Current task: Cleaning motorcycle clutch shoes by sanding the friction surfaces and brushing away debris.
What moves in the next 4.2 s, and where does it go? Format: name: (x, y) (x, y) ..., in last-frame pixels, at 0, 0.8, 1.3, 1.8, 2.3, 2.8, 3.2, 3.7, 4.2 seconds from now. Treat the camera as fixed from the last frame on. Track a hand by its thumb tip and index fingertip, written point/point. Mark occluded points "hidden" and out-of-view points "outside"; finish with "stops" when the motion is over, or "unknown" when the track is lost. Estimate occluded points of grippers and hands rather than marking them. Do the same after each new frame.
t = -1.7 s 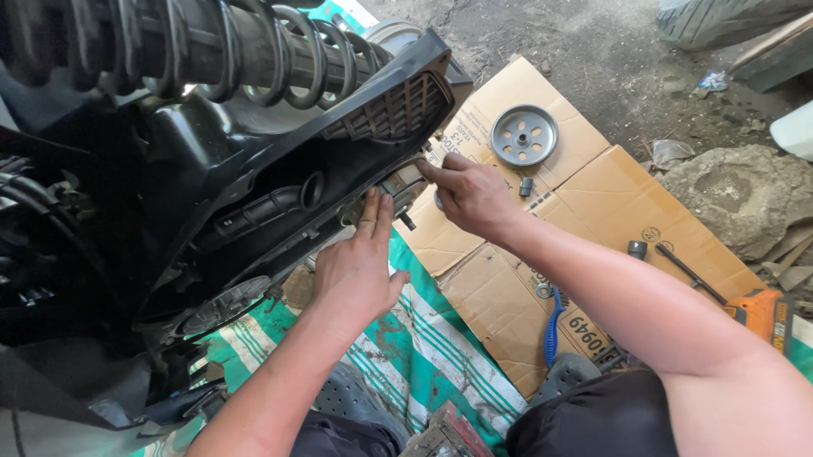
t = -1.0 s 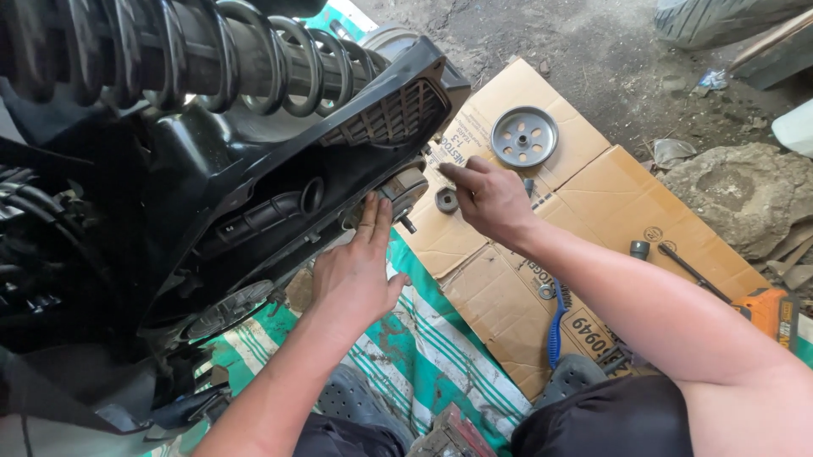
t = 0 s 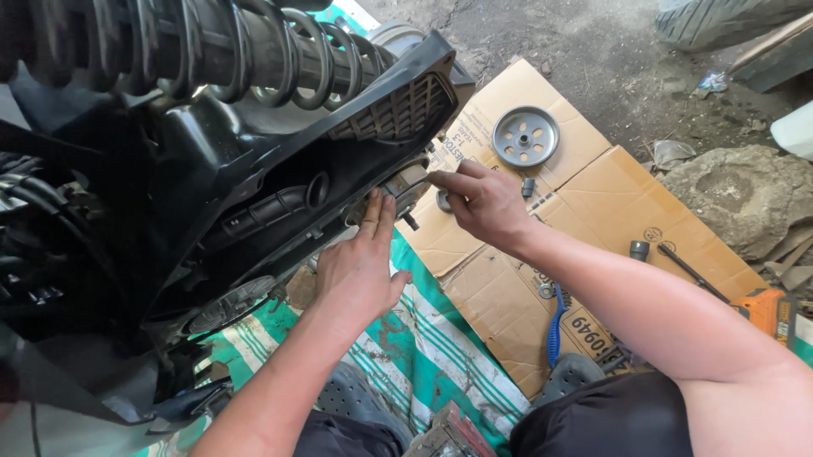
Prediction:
small dark sandpaper piece: (431, 180) (420, 175) (435, 165) (489, 234) (437, 291) (428, 271) (428, 271) hidden hidden
blue wire brush: (555, 324) (555, 324) (555, 324) (555, 324) (555, 324) (579, 283) (591, 225) (482, 194) (472, 151)
left hand: (403, 281)/(386, 200) (404, 280)/(390, 200) (403, 281)/(389, 201) (449, 263)/(429, 213) (431, 288)/(420, 290) (417, 277)/(412, 271) (418, 277)/(411, 272) (404, 266)/(398, 256) (399, 281)/(394, 265)
right hand: (449, 187)/(433, 182) (440, 184)/(417, 178) (454, 177)/(432, 170) (494, 233)/(511, 236) (534, 327)/(538, 331) (557, 332)/(570, 320) (618, 272)/(584, 264) (506, 184)/(516, 203) (497, 140)/(509, 158)

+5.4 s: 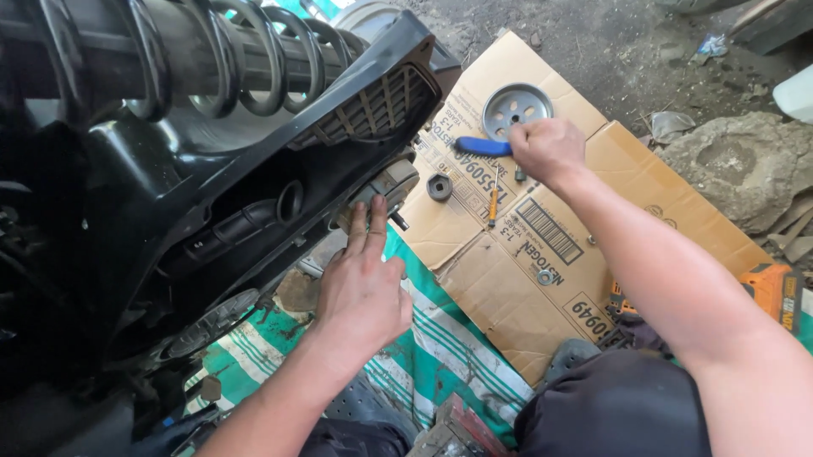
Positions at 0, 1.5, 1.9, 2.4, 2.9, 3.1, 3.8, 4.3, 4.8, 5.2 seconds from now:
small dark sandpaper piece: hidden (482, 283) (446, 321) (457, 338) (478, 341) (469, 344) (427, 317) (381, 288) stops
blue wire brush: (486, 147) (467, 192) (299, 282) (290, 276) (296, 309) (286, 271) (537, 243) (442, 200) (396, 249) (396, 286)
left hand: (391, 293)/(391, 271) (479, 284)/(474, 286) (443, 324)/(442, 327) (451, 335)/(453, 332) (470, 339)/(474, 332) (462, 338)/(465, 334) (466, 334)/(465, 320) (368, 290)/(361, 289) (362, 290)/(356, 291) (367, 285)/(360, 289)
right hand: (512, 131)/(521, 152) (532, 172)/(513, 162) (389, 217)/(365, 230) (386, 251)/(364, 247) (366, 277)/(368, 280) (359, 246)/(366, 250) (560, 279)/(555, 260) (422, 225)/(425, 213) (383, 274)/(382, 273) (417, 313)/(404, 311)

